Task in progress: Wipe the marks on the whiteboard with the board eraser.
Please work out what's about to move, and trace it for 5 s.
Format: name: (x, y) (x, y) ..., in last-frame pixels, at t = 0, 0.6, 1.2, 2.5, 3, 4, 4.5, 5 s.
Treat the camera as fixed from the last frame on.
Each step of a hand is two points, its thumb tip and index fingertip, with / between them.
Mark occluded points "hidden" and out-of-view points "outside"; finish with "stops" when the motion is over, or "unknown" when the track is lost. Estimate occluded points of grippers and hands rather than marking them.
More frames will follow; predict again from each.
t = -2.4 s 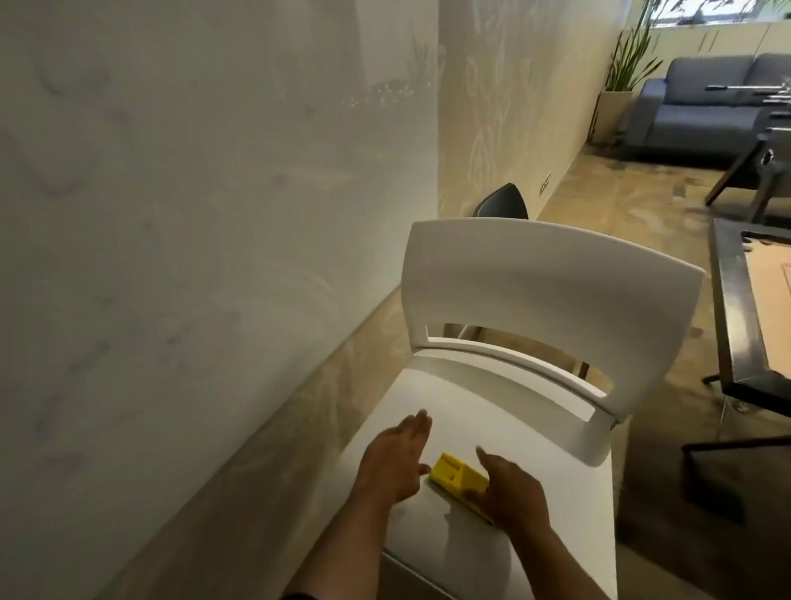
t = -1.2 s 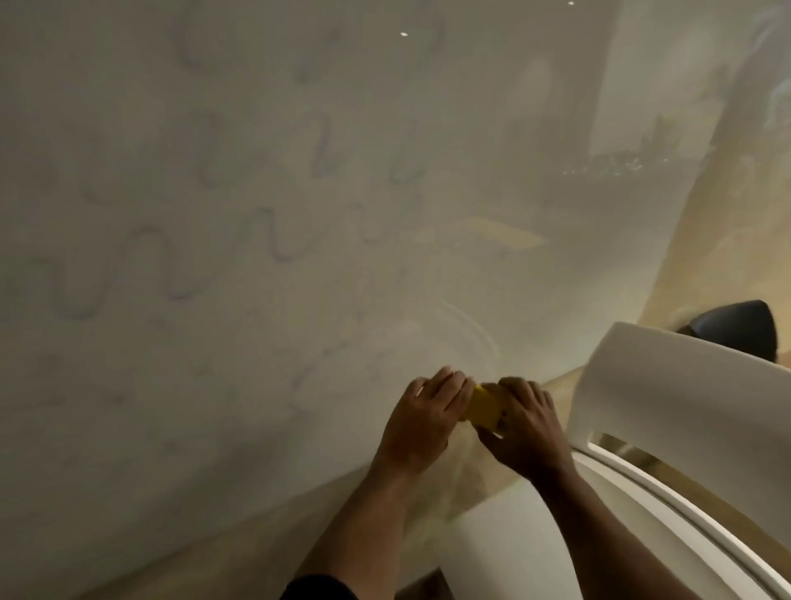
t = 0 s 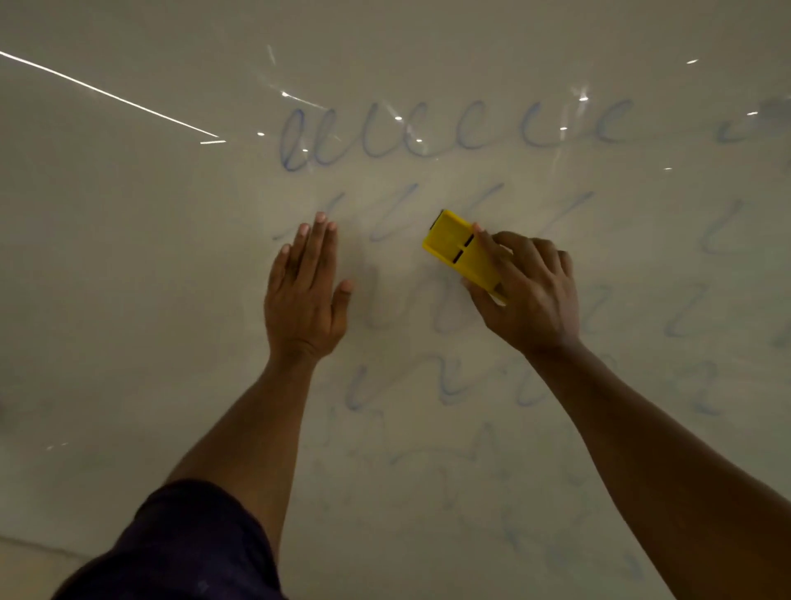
yellow board eraser: (470, 252) (331, 227) (303, 332) (291, 143) (300, 112) (288, 153) (348, 135) (376, 141)
left hand: (338, 273)/(320, 227) (253, 291)/(234, 254) (254, 294)/(237, 256) (249, 224)/(232, 182) (250, 220)/(232, 177) (247, 218)/(231, 176) (265, 206)/(239, 168) (304, 186)/(281, 141)
right hand: (476, 269)/(490, 223) (337, 245)/(332, 203) (325, 335)/(294, 314) (300, 165)/(284, 133) (314, 128)/(296, 92) (299, 169)/(279, 144) (372, 145)/(359, 110) (393, 158)/(381, 125)

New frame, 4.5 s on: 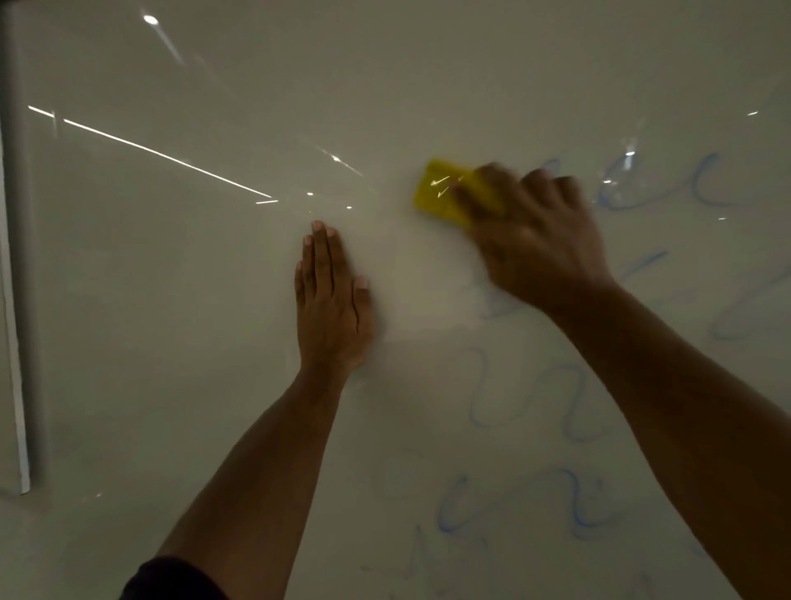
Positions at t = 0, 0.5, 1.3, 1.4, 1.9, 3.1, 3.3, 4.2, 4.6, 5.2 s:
yellow board eraser: (462, 198) (499, 204) (543, 197) (494, 265) (581, 213) (541, 295) (518, 301) (439, 408) (466, 388) (460, 263)
left hand: (353, 276)/(326, 234) (400, 254)/(377, 205) (400, 254)/(378, 207) (400, 255)/(378, 208) (399, 262)/(379, 213) (388, 319)/(374, 271) (383, 335)/(369, 287) (367, 381)/(352, 334) (363, 391)/(350, 339) (362, 398)/(350, 348)
right hand: (491, 208)/(479, 169) (519, 222)/(506, 185) (552, 227)/(543, 185) (534, 266)/(509, 233) (582, 249)/(589, 198) (548, 329)/(551, 284) (534, 333)/(529, 288) (485, 406)/(452, 372) (492, 414)/(472, 377) (473, 304)/(457, 256)

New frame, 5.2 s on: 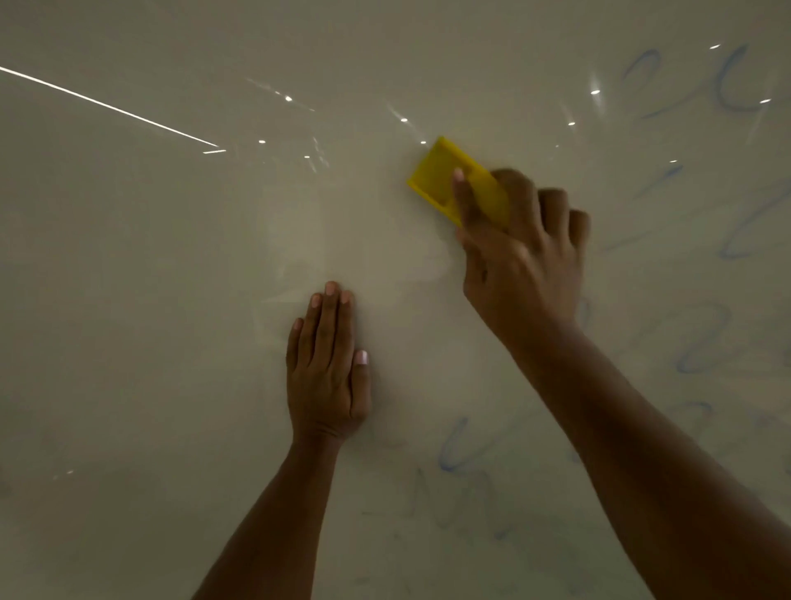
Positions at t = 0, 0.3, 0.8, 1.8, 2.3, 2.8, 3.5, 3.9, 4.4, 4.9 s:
yellow board eraser: (460, 188) (421, 370) (471, 234) (408, 399) (409, 433) (392, 453) (393, 532) (389, 502) outside (379, 588)
left hand: (353, 347)/(335, 294) (349, 348)/(335, 297) (350, 351)/(333, 298) (346, 359)/(331, 307) (341, 365)/(328, 314) (339, 369)/(326, 319) (324, 430)/(305, 387) (326, 446)/(307, 403) (336, 467)/(309, 424) (341, 493)/(318, 448)
right hand: (474, 235)/(457, 179) (466, 391)/(421, 364) (484, 267)/(478, 220) (417, 440)/(397, 422) (428, 447)/(404, 430) (409, 474)/(386, 457) (398, 543)/(378, 532) (413, 512)/(385, 499) outside outside/(356, 597)

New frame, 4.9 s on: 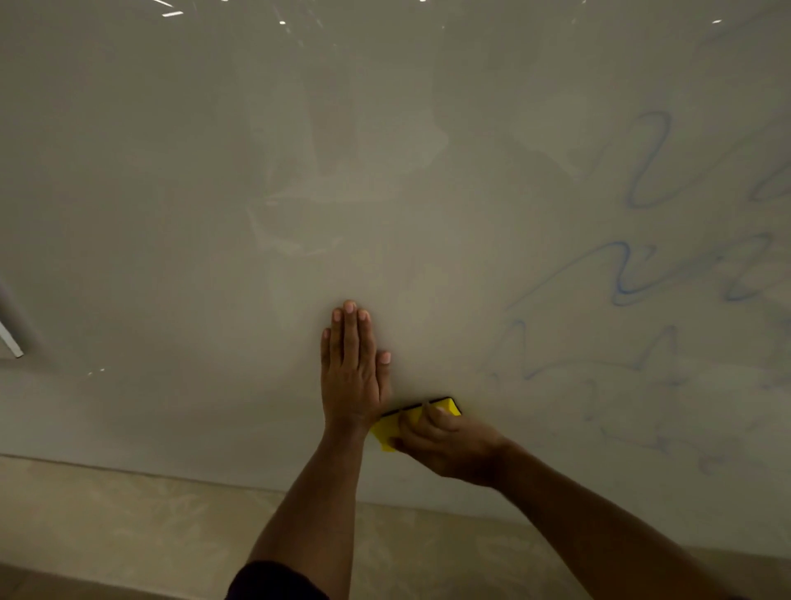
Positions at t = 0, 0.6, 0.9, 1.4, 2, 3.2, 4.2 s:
yellow board eraser: (415, 423) (401, 439) (443, 439) (477, 408) (510, 382) (654, 218) outside
left hand: (377, 347)/(352, 307) (378, 349)/(353, 309) (383, 358)/(355, 320) (403, 375)/(374, 337) (441, 353)/(429, 311) (483, 272)/(481, 218) (557, 153)/(550, 76)
right hand: (409, 441)/(396, 431) (404, 454)/(387, 452) (448, 450)/(433, 444) (493, 421)/(468, 411) (522, 392)/(507, 377) (641, 250)/(664, 206) (735, 3)/outside

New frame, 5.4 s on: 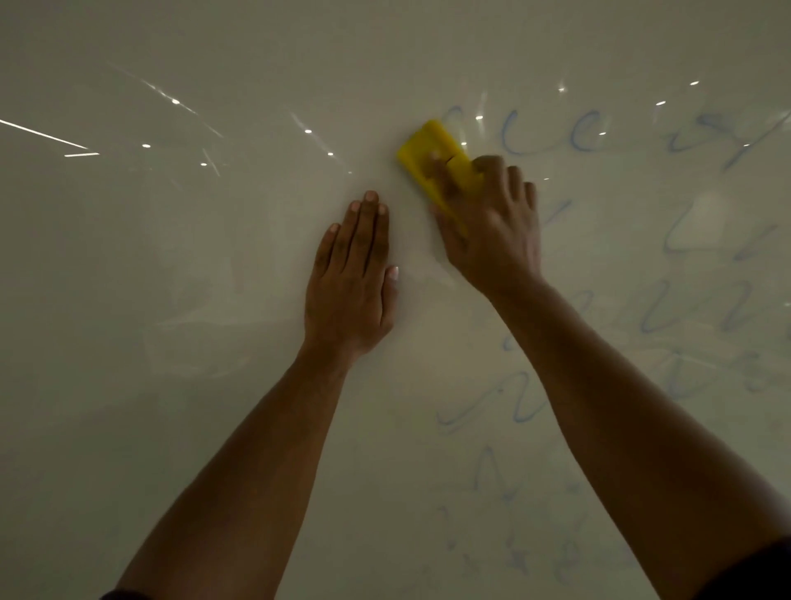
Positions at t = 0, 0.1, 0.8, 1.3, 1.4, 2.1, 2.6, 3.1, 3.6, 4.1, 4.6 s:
yellow board eraser: (441, 167) (453, 164) (478, 140) (470, 137) (509, 105) (544, 102) (544, 154) (591, 142) (637, 128) (590, 166) (616, 180)
left hand: (384, 262)/(369, 206) (385, 257)/(371, 201) (391, 185)/(373, 128) (393, 174)/(377, 113) (395, 173)/(379, 112) (394, 175)/(375, 114) (434, 159)/(413, 95) (460, 156)/(440, 94) (505, 152)/(491, 90) (505, 153)/(497, 88) (506, 152)/(502, 86)
right hand: (455, 196)/(463, 146) (469, 188)/(479, 138) (470, 169)/(492, 116) (486, 155)/(498, 99) (501, 137)/(525, 82) (511, 144)/(530, 92) (545, 180)/(553, 132) (564, 171)/(583, 123) (620, 154)/(646, 101) (595, 188)/(606, 142) (605, 203)/(626, 156)

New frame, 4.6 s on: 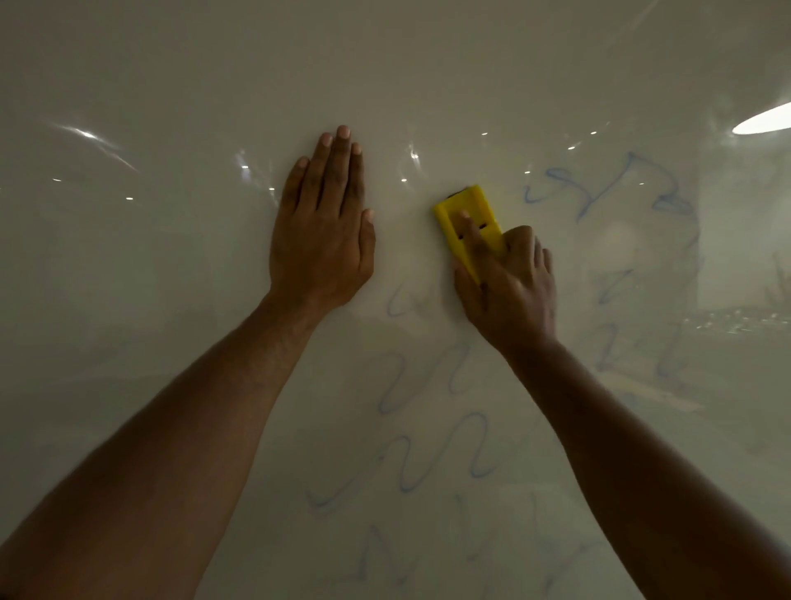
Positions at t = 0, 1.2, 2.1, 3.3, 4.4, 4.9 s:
yellow board eraser: (472, 231) (447, 270) (533, 206) (567, 204) (598, 198) (645, 187)
left hand: (360, 204)/(346, 138) (365, 206)/(353, 142) (375, 205)/(359, 140) (473, 203)/(478, 140) (513, 197)/(521, 132) (513, 196)/(521, 133)
right hand: (466, 254)/(478, 208) (452, 289)/(437, 252) (536, 227)/(557, 180) (578, 216)/(596, 170) (594, 226)/(608, 179) (614, 213)/(636, 170)

